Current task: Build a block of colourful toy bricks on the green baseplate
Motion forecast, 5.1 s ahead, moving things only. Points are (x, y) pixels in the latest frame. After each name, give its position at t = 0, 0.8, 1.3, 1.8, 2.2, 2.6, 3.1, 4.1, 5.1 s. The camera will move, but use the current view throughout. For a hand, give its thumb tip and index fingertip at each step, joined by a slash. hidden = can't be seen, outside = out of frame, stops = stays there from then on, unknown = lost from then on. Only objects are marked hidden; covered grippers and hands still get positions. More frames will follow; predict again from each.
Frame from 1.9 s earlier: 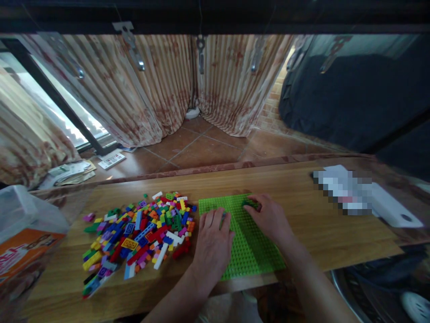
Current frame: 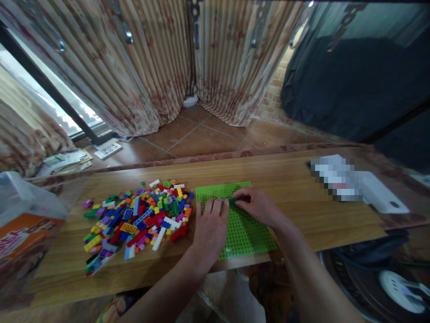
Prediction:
left hand: (219, 215)/(227, 203) (222, 216)/(227, 202) (212, 209)/(221, 194) (206, 203)/(210, 188) (210, 208)/(214, 191) stops
right hand: (237, 202)/(232, 201) (236, 202)/(230, 201) (241, 194)/(234, 193) (232, 194)/(229, 193) (228, 195)/(223, 195) (225, 197)/(221, 197) (216, 197)/(210, 200) (215, 197)/(211, 201) (233, 187)/(228, 185)

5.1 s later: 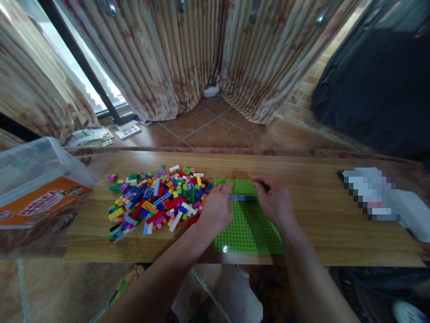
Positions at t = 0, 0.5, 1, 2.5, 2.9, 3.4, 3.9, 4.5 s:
left hand: (227, 200)/(233, 183) (229, 200)/(233, 184) (230, 200)/(233, 185) (230, 200)/(234, 187) (231, 200)/(234, 186) (231, 199)/(234, 186) (231, 200)/(235, 199) (232, 200)/(236, 200)
right hand: (255, 183)/(248, 181) (252, 197)/(247, 187) (249, 198)/(245, 187) (248, 195)/(245, 186) (244, 195)/(246, 181) (240, 196)/(246, 181) (239, 196)/(247, 181) (257, 193)/(255, 185)

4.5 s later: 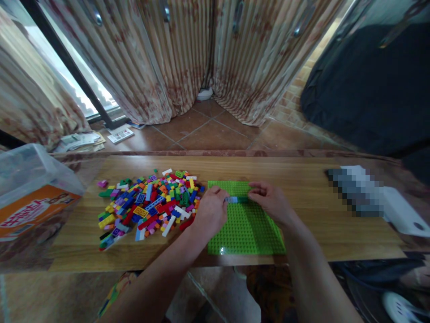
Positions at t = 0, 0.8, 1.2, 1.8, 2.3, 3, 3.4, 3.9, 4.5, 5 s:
left hand: (226, 201)/(230, 202) (225, 202)/(229, 201) (225, 202)/(229, 202) (224, 202)/(229, 204) (226, 204)/(229, 204) (229, 203)/(231, 203) (200, 181)/(206, 176) (165, 172)/(170, 168) (155, 169)/(160, 165) (165, 171)/(171, 169)
right hand: (249, 194)/(248, 186) (248, 197)/(246, 190) (247, 196)/(246, 190) (239, 194)/(238, 195) (237, 196)/(237, 199) (243, 188)/(243, 189) (219, 191)/(217, 192) (197, 208)/(194, 204) (187, 205)/(186, 192) (183, 205)/(184, 193)

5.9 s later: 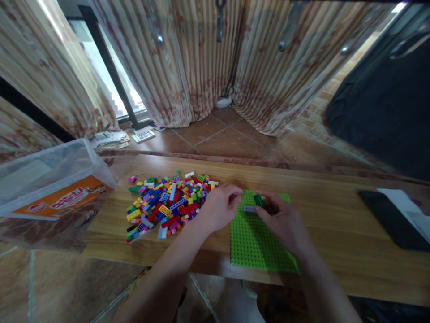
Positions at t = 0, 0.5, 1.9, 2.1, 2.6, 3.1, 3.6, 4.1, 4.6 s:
dark green toy brick: (258, 200) (248, 218) (249, 214) stops
left hand: (238, 198)/(245, 199) (242, 213)/(249, 208) (244, 214)/(248, 198) (244, 214)/(248, 199) (243, 211)/(248, 202) (240, 208)/(244, 202) (241, 208)/(244, 202) (242, 216)/(246, 202) (241, 215)/(245, 204)
right hand: (256, 207)/(254, 194) (253, 226)/(242, 214) (252, 221)/(251, 219) (252, 219)/(251, 219) (252, 216)/(252, 218) (251, 215)/(251, 218) (254, 215)/(251, 217) (256, 217)/(252, 221) (255, 216)/(250, 221)

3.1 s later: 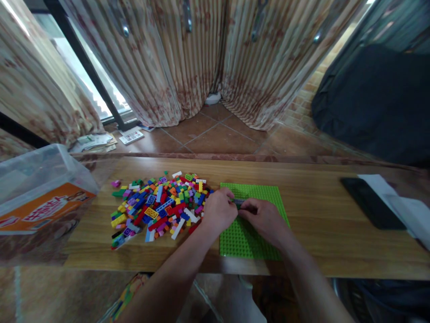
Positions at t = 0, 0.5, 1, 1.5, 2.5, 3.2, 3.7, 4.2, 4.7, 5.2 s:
left hand: (229, 204)/(233, 198) (230, 204)/(233, 198) (231, 212)/(235, 198) (230, 212)/(234, 200) (225, 196)/(227, 188) (200, 185)/(200, 181) (197, 187)/(200, 185) (194, 199)/(206, 196) (190, 194)/(205, 189) (191, 183)/(199, 181)
right hand: (239, 210)/(240, 214) (242, 210)/(239, 213) (244, 212)/(241, 217) (243, 212)/(239, 217) (252, 199)/(249, 196) (247, 201)/(242, 200) (247, 201)/(243, 199) (246, 201)/(242, 199) (242, 198)/(238, 197) (207, 209)/(201, 205)

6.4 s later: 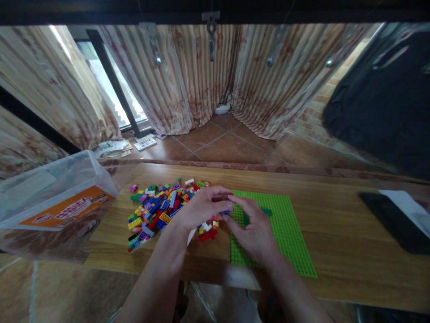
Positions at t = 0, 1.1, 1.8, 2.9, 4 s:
dark blue toy brick: (225, 213) (251, 230) stops
left hand: (236, 206)/(236, 201) (240, 231)/(244, 230) (244, 227)/(247, 233) (245, 227)/(246, 232) (242, 225)/(244, 230)
right hand: (226, 215)/(226, 198) (252, 238)/(249, 225) (250, 237)/(247, 219) (255, 234)/(250, 230) (254, 224)/(250, 229)

